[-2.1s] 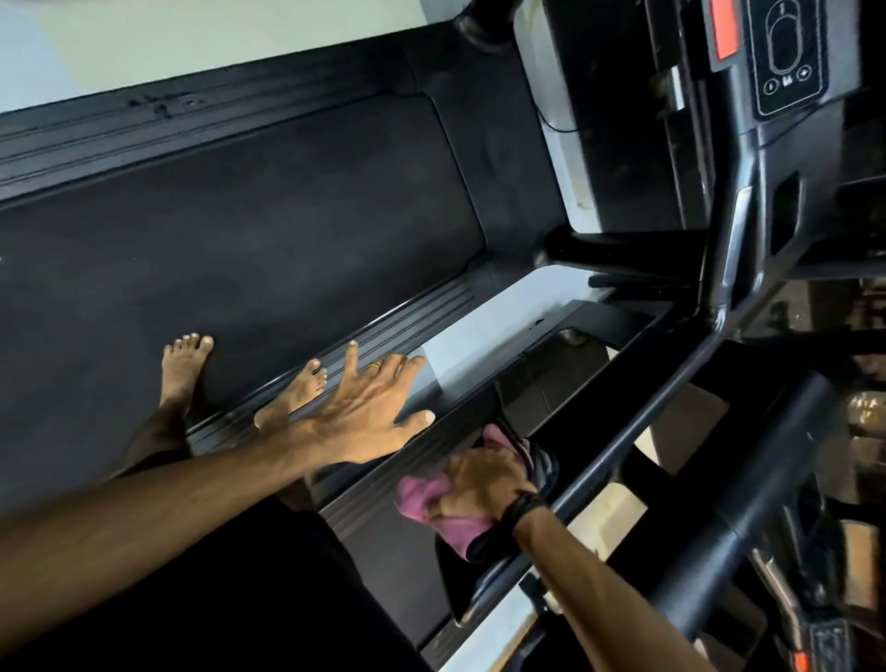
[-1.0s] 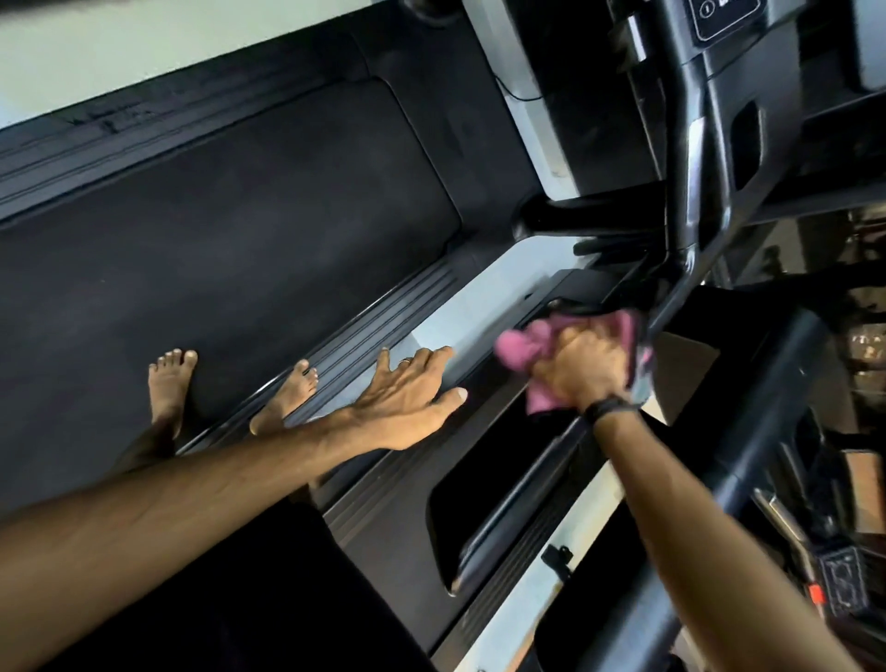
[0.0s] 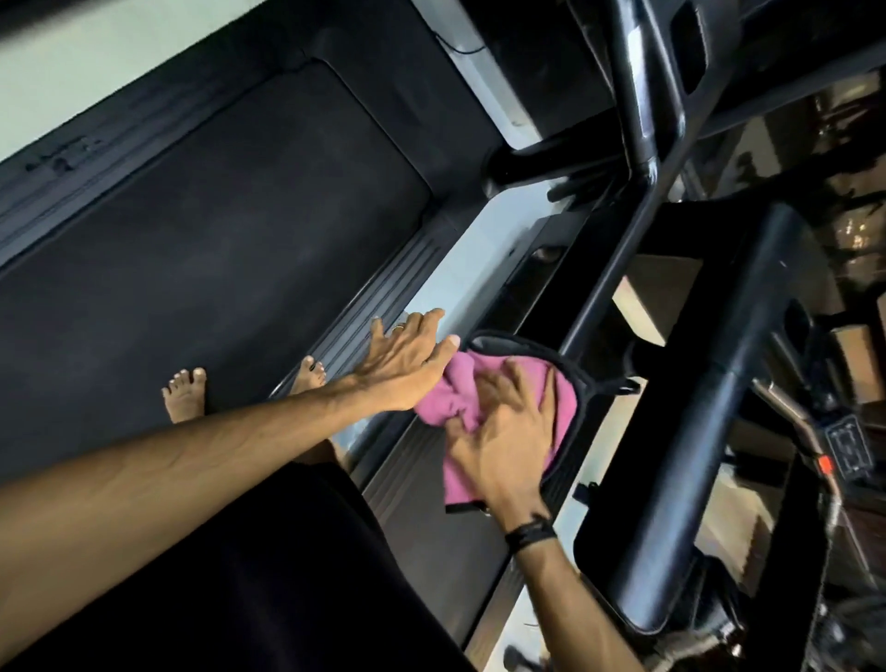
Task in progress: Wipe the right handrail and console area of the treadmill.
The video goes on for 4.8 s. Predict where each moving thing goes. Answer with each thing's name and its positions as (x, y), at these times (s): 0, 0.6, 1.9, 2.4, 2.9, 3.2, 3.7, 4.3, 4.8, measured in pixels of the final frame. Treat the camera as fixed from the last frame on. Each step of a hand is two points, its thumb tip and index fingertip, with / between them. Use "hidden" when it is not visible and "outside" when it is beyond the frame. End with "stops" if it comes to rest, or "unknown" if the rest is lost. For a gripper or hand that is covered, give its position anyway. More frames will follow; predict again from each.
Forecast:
pink cleaning cloth: (501, 416) (570, 289) hidden (518, 336) (559, 286) (575, 261) (558, 269) (558, 262) (576, 222)
left hand: (450, 340)/(441, 318) (444, 314)/(434, 290) unknown
right hand: (457, 417)/(474, 384) (544, 287)/(557, 280) unknown

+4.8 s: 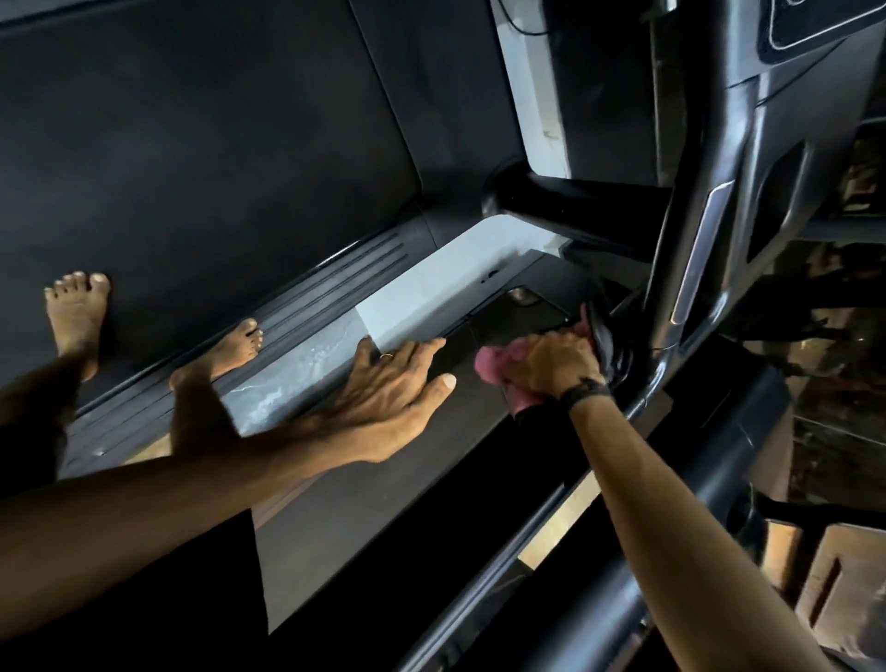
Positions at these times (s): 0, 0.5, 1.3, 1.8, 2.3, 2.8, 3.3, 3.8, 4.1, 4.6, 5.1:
pink cleaning cloth: (547, 364) (588, 325) (568, 366) (601, 402) (562, 433) (421, 594) outside hidden hidden hidden hidden
left hand: (445, 372)/(441, 336) (426, 339)/(427, 311) (440, 374)/(439, 336) (456, 425)/(456, 372) (447, 523)/(451, 433) (302, 656)/(330, 549) outside unknown
right hand: (498, 360)/(520, 357) (555, 310)/(585, 308) (533, 368)/(560, 370) (555, 395)/(574, 373) (532, 418)/(550, 405) (363, 599)/(403, 553) outside unknown

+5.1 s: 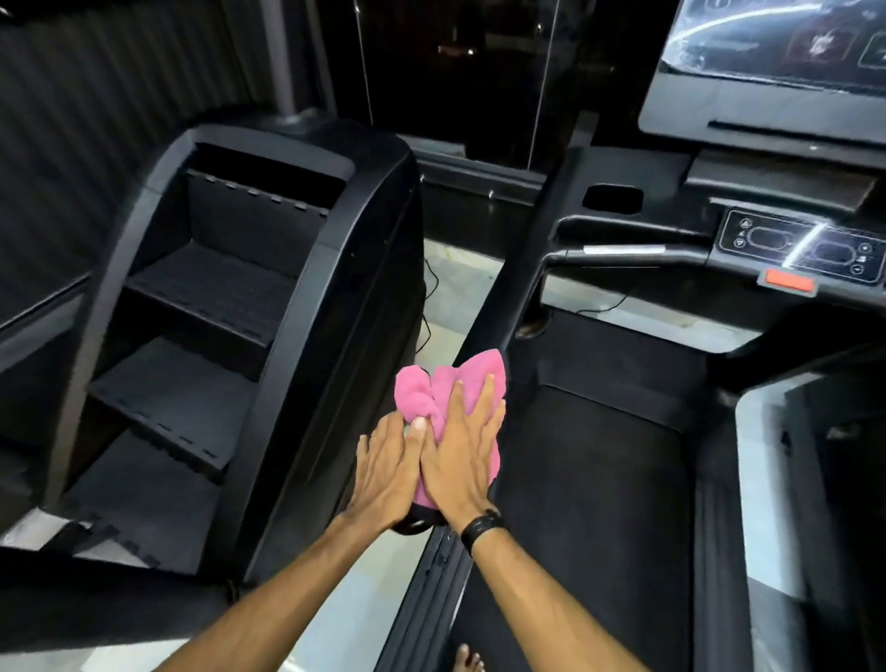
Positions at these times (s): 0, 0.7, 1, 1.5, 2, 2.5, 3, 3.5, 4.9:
pink cleaning cloth: (451, 418) (468, 377) (441, 416) (436, 513) (453, 522) (473, 471) (478, 468) (476, 466) (486, 444)
left hand: (418, 420)/(425, 435) (431, 387)/(450, 374) (404, 384)/(460, 401) (404, 402)/(454, 422) (429, 429)/(470, 409) (467, 436)/(470, 399) (465, 434)/(469, 398) (468, 435)/(472, 402) (462, 443)/(464, 407)
right hand: (422, 413)/(464, 373) (452, 381)/(473, 344) (442, 422)/(442, 422) (419, 523)/(461, 508) (448, 538)/(463, 501) (480, 466)/(468, 460) (477, 444)/(465, 444) (474, 443)/(466, 438) (492, 422)/(475, 423)

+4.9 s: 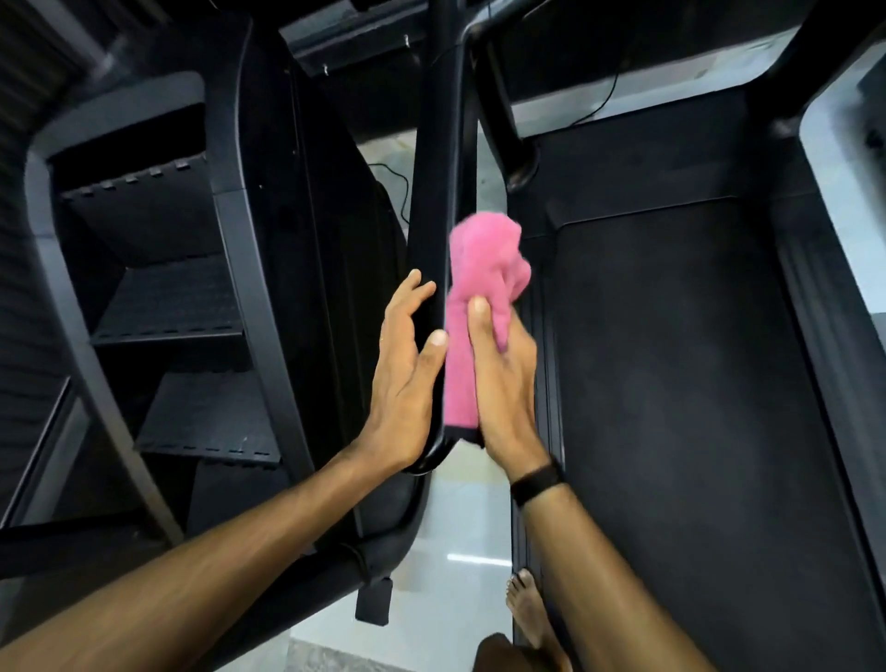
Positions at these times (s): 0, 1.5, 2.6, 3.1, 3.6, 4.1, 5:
pink cleaning cloth: (482, 319) (489, 185) (483, 140) (480, 110) (480, 106) (480, 103) (485, 284)
left hand: (441, 334)/(432, 287) (453, 185)/(435, 177) (494, 101)/(456, 95) (476, 34)/(437, 28) unknown
right hand: (473, 287)/(457, 300) (474, 157)/(469, 174) (473, 104)/(469, 120) (476, 66)/(483, 76) unknown

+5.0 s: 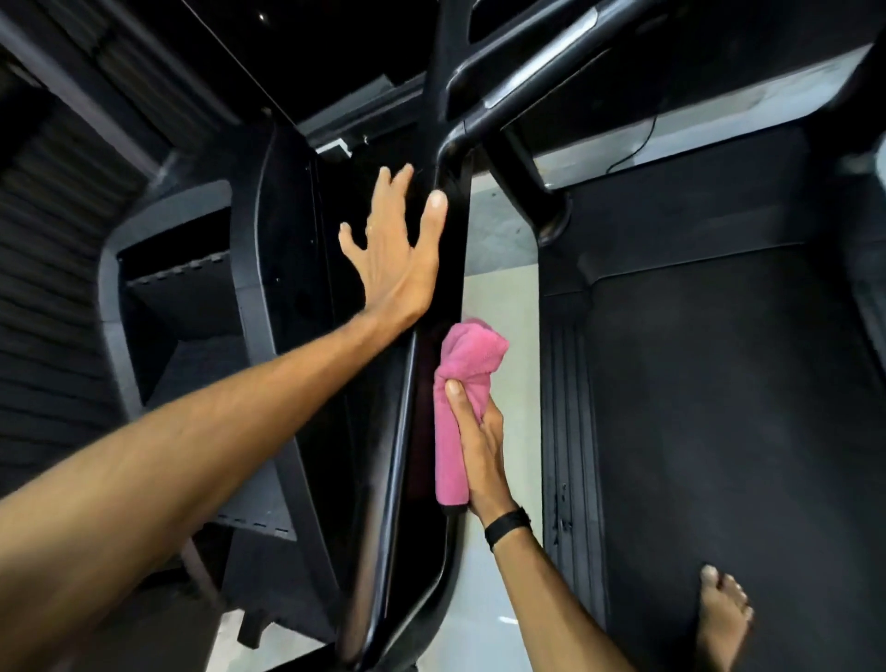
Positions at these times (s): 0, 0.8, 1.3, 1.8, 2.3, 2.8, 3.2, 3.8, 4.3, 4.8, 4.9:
pink cleaning cloth: (462, 409) (409, 323) (414, 274) (419, 305) (427, 190) (433, 174) (439, 144) outside outside outside hidden
left hand: (436, 210)/(415, 181) (218, 396)/(253, 362) (229, 385)/(239, 361) (292, 283)/(306, 281) (333, 177)/(338, 182) (334, 143)/(359, 164) (342, 130)/(358, 155) outside/(474, 11) outside outside outside
right hand: (442, 384)/(444, 372) (368, 355)/(364, 293) (368, 303)/(383, 269) (367, 333)/(362, 297) (379, 210)/(381, 193) (393, 194)/(390, 171) (400, 168)/(405, 141) outside outside outside unknown

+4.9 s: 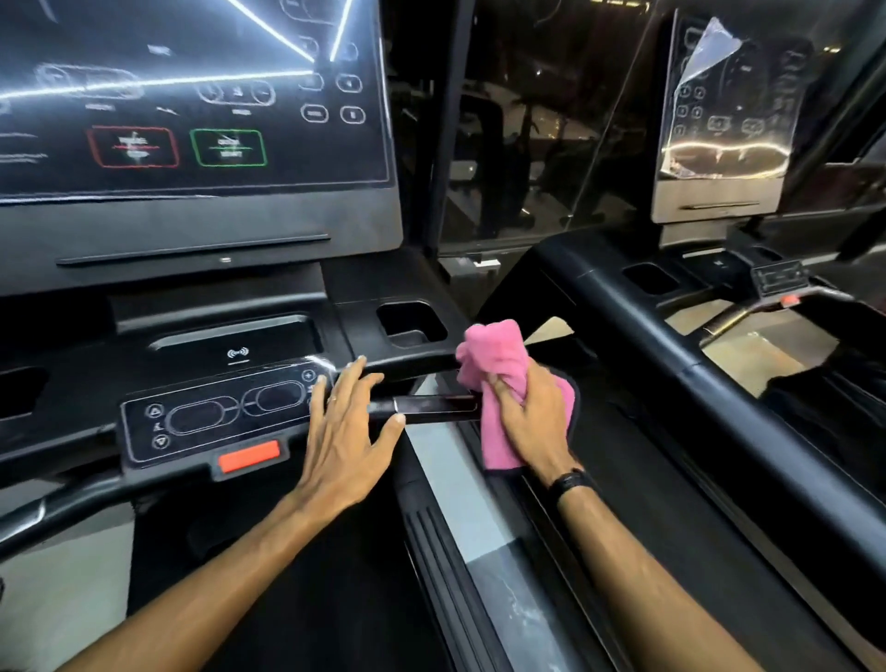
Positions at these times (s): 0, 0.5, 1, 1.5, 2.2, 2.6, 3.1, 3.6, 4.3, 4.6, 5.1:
pink cleaning cloth: (512, 395) (530, 416) (533, 405) (447, 397) (383, 364) (337, 388) (186, 422) (200, 421) (235, 417) (184, 427) (226, 414)
left hand: (402, 412)/(382, 373) (435, 413)/(419, 378) (469, 409)/(451, 399) (396, 372)/(386, 341) (277, 355)/(254, 331) (100, 420)/(74, 410) (31, 430)/(30, 406) (31, 463)/(66, 438) (53, 464)/(50, 431) (59, 463)/(53, 435) (23, 460)/(36, 430)
right hand: (495, 374)/(499, 380) (505, 403)/(526, 391) (516, 383)/(531, 389) (395, 383)/(403, 389) (356, 357)/(384, 341) (293, 390)/(329, 336) (132, 450)/(151, 379) (132, 431)/(187, 372) (189, 431)/(223, 372) (120, 461)/(150, 394) (162, 422)/(208, 370)

